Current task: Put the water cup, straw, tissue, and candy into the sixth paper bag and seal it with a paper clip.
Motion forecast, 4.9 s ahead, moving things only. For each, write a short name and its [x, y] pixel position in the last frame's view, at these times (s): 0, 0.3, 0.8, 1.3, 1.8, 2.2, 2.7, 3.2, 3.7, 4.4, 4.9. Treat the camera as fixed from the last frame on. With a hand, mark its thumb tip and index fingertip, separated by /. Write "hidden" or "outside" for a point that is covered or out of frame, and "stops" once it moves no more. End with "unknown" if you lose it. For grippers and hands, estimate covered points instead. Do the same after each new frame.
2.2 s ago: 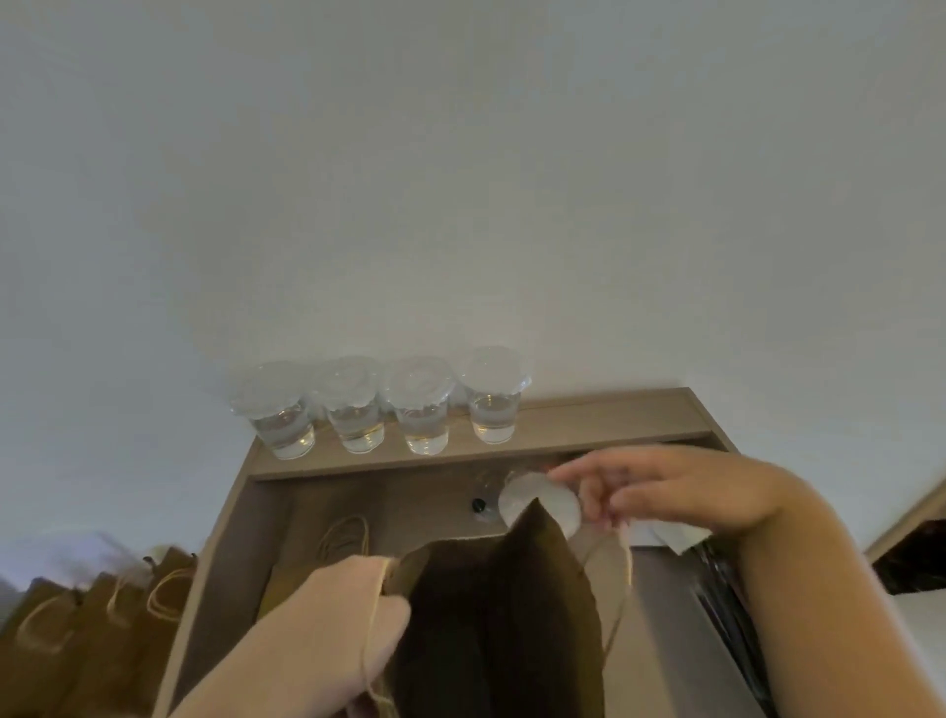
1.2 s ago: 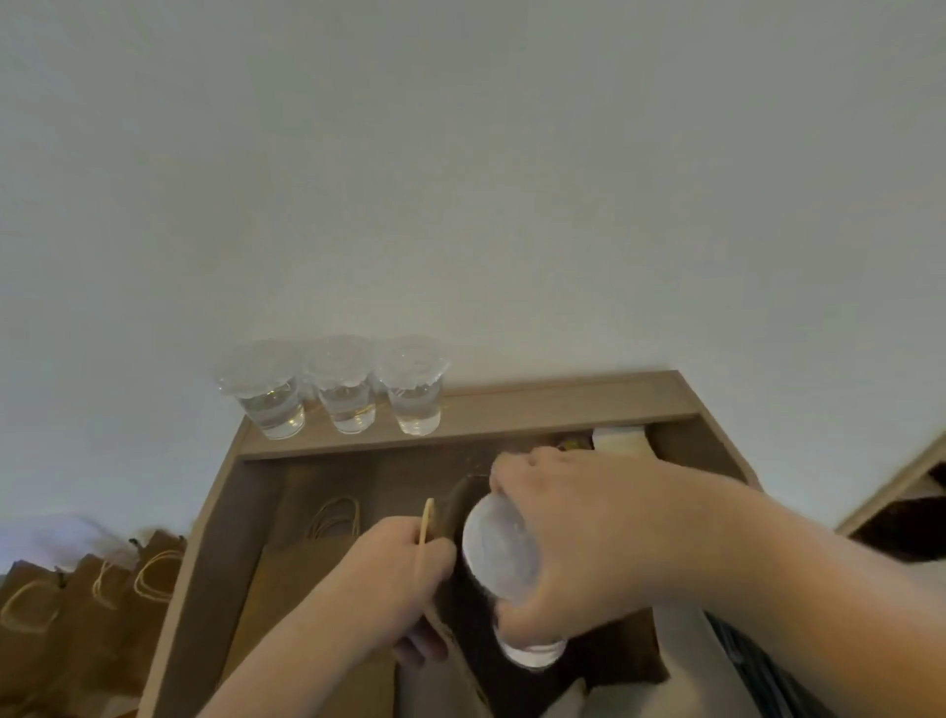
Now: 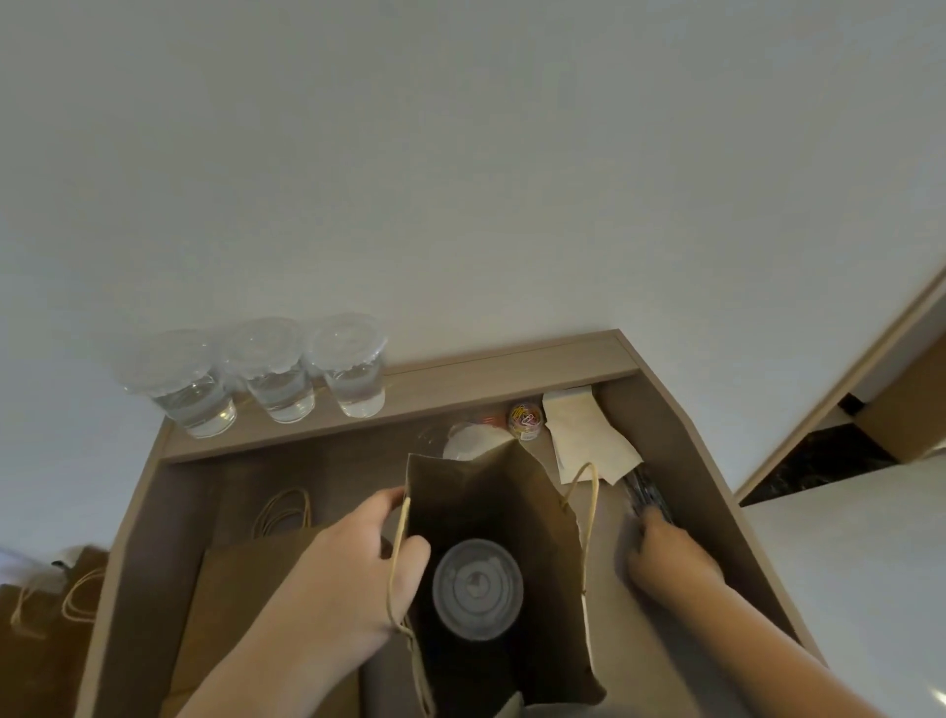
brown paper bag with handles: [500, 585] [491, 586] [479, 589] [482, 583] [503, 567] [499, 556] [494, 557] [463, 565] [465, 577] [475, 592] [483, 603]
black wrapped straw: [658, 530] [654, 532] [634, 441] [694, 248] [506, 478] [489, 507] [489, 507] [489, 507] [489, 507] [489, 507] hidden
white folded tissue: [588, 437] [588, 437] [588, 437] [588, 437] [588, 437] [588, 437] [571, 423] [454, 525] [393, 613] [504, 594] [504, 594]
left hand: [421, 531]/[423, 515] [412, 531]/[416, 527] [399, 535]/[404, 524] [403, 526]/[402, 520] [410, 517]/[406, 500] [420, 508]/[418, 483] [413, 514]/[414, 495] [403, 526]/[405, 496] [395, 544]/[401, 500] unknown
right hand: [636, 541]/[640, 520] [639, 541]/[643, 543] [631, 386]/[630, 357] [754, 223]/[744, 212] [502, 454]/[477, 434] [589, 478]/[576, 429] [608, 430]/[601, 442] [460, 583]/[455, 554] [374, 668]/[364, 586] unknown

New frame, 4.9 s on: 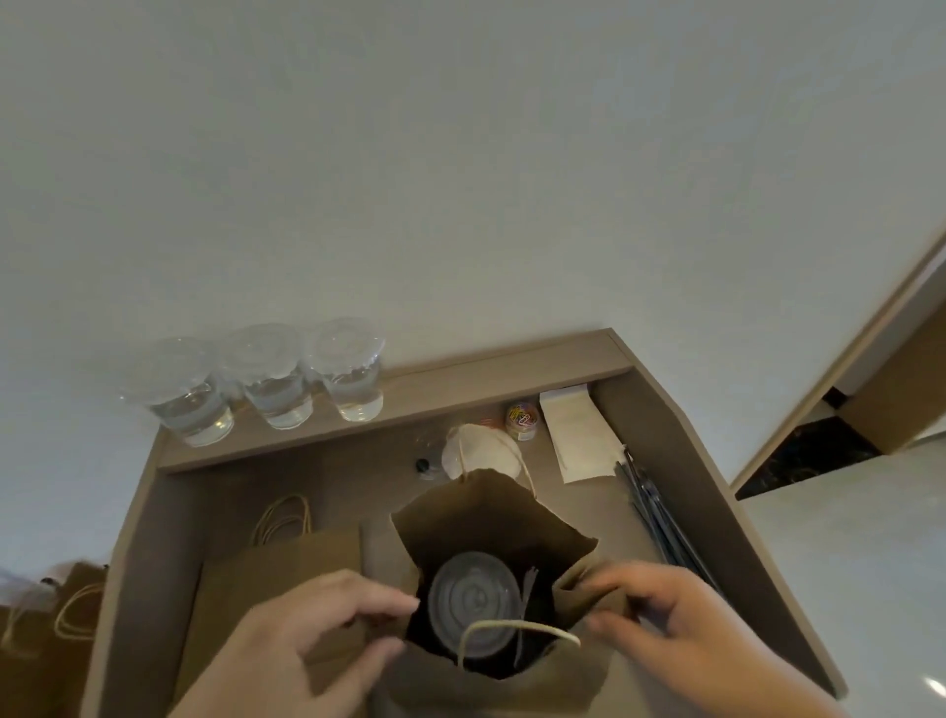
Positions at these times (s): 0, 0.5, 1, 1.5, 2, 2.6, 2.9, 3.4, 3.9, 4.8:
brown paper bag with handles: [495, 600] [499, 591] [498, 589] [498, 559] [493, 562] [498, 577] [505, 583] [483, 620] [483, 620] [479, 637]
small paper clip: hidden hidden hidden hidden hidden hidden [528, 417] [470, 491] [475, 485] [491, 532]
left hand: [402, 648]/[416, 609] [443, 622]/[387, 460] [446, 552]/[454, 524] [431, 549]/[444, 531] [431, 564]/[439, 549] [429, 574]/[447, 550] [431, 575]/[444, 553] [445, 488]/[458, 493] [473, 484]/[475, 482] [483, 549]/[472, 541]
right hand: [586, 616]/[559, 586] [562, 577]/[543, 489] [545, 524]/[525, 518] [537, 437]/[525, 434] [522, 415]/[528, 416] [529, 410]/[533, 418] [539, 419]/[529, 421] [473, 488]/[472, 483] [482, 483]/[470, 474] [485, 531]/[490, 535]

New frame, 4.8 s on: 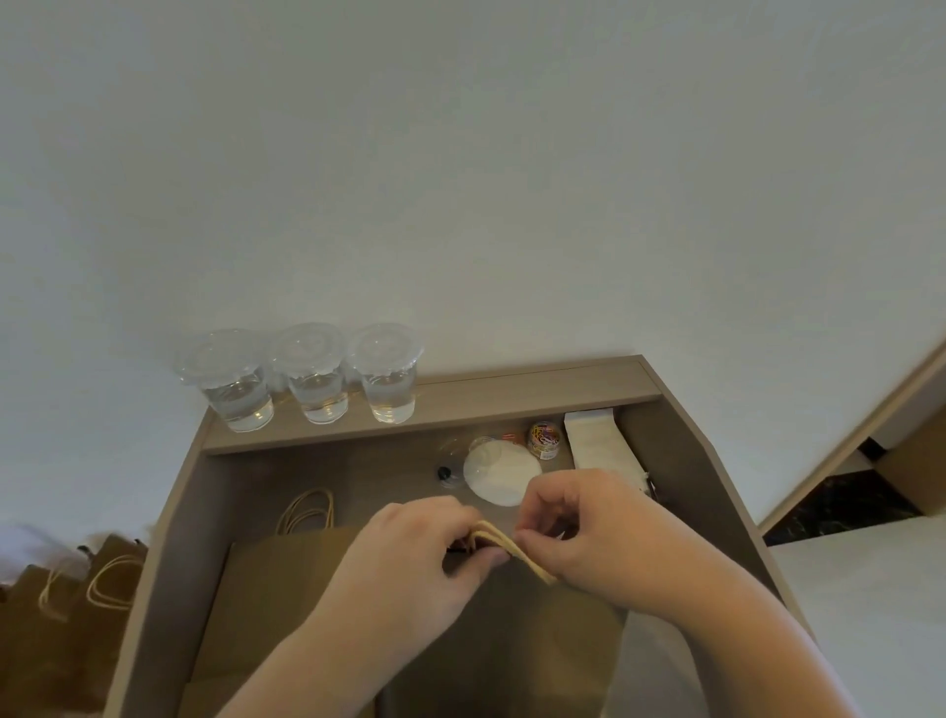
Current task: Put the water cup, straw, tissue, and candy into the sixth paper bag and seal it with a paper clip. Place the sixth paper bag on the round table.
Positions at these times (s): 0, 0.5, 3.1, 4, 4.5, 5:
brown paper bag with handles: [500, 637] [494, 642] outside outside outside outside

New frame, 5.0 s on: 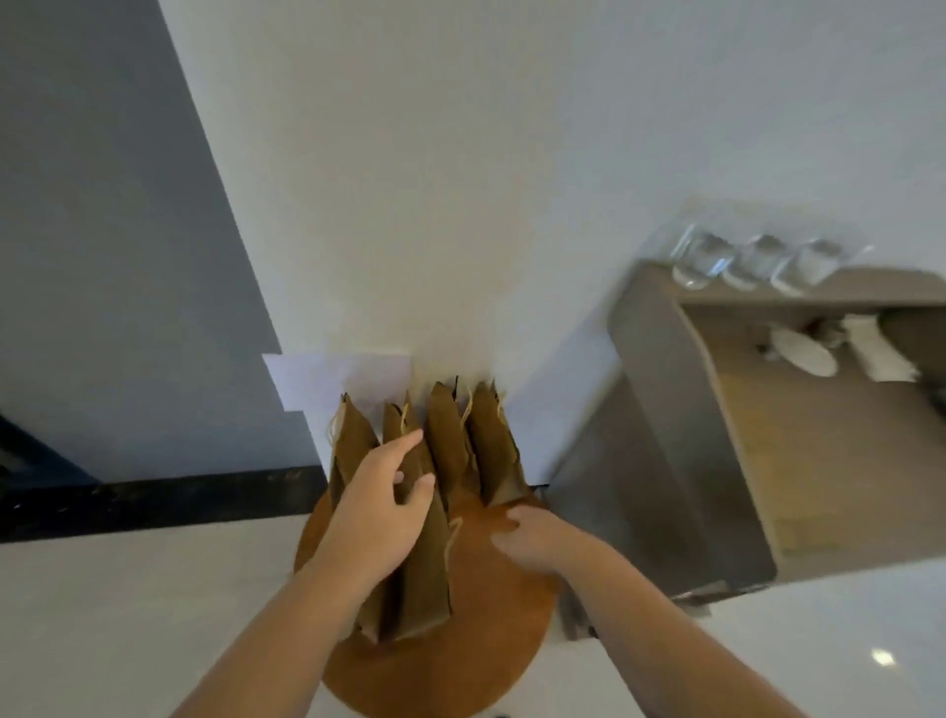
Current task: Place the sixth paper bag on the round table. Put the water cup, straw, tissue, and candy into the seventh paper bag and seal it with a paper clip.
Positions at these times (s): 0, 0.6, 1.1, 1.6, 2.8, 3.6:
brown paper bag with handles: [769, 466] [769, 466] [769, 466] [775, 444] [802, 445] [898, 399]
left hand: [436, 469]/[426, 425] [691, 437]/[677, 391] [742, 413]/[722, 369] [740, 420]/[721, 392] [788, 448]/[760, 430] [797, 408]/[805, 393]
right hand: [498, 532]/[503, 552] [815, 457]/[797, 445] [762, 440]/[781, 438] [780, 428]/[788, 439] [799, 419]/[802, 425] outside/[875, 374]

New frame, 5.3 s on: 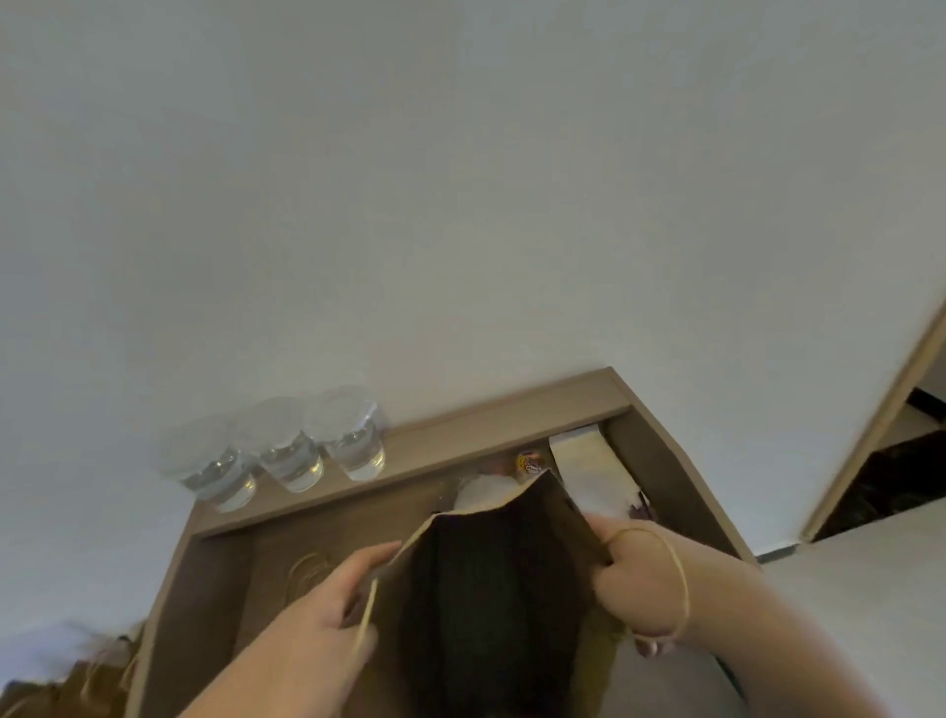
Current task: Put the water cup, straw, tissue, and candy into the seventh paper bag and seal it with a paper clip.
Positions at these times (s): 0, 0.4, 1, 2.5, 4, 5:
brown paper bag with handles: [488, 607] [439, 613] [346, 625] [527, 599] [510, 602] [503, 594]
clear lidded water cup: [352, 435] [352, 435] [349, 436] hidden [512, 616] [512, 616]
right hand: [593, 583]/[550, 551] [517, 561]/[498, 559] [299, 463]/[336, 388] [471, 630]/[480, 597] [630, 424]/[623, 376] [508, 425]/[500, 383]

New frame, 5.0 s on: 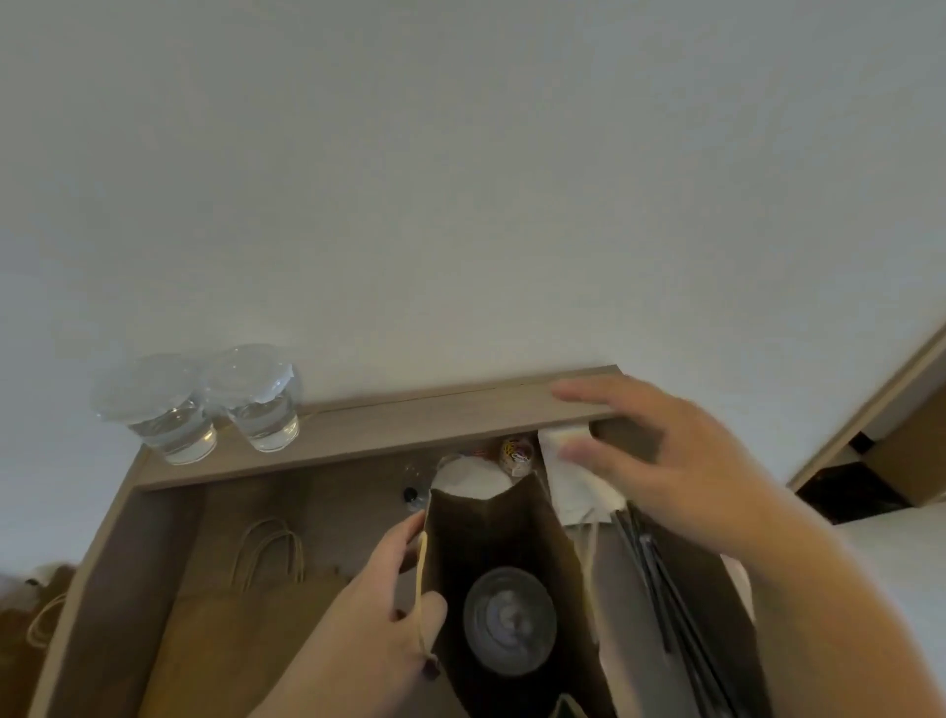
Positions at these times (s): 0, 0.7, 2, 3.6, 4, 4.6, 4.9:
brown paper bag with handles: [510, 604] [529, 586] [515, 641] [512, 605] [501, 604] [526, 621] [512, 634]
white folded tissue: [576, 477] [576, 468] [462, 547] [541, 585] [541, 585] hidden hidden
left hand: [456, 589]/[437, 502] [497, 579]/[446, 498] [457, 595]/[457, 539] outside/[450, 631] [465, 652]/[449, 608] [479, 629]/[445, 523] [453, 587]/[439, 601]
right hand: [569, 430]/[552, 377] [561, 509]/[562, 467] [508, 588]/[517, 589] [604, 610]/[586, 628] [614, 524]/[576, 582] [571, 569]/[552, 523] [556, 567]/[546, 563]

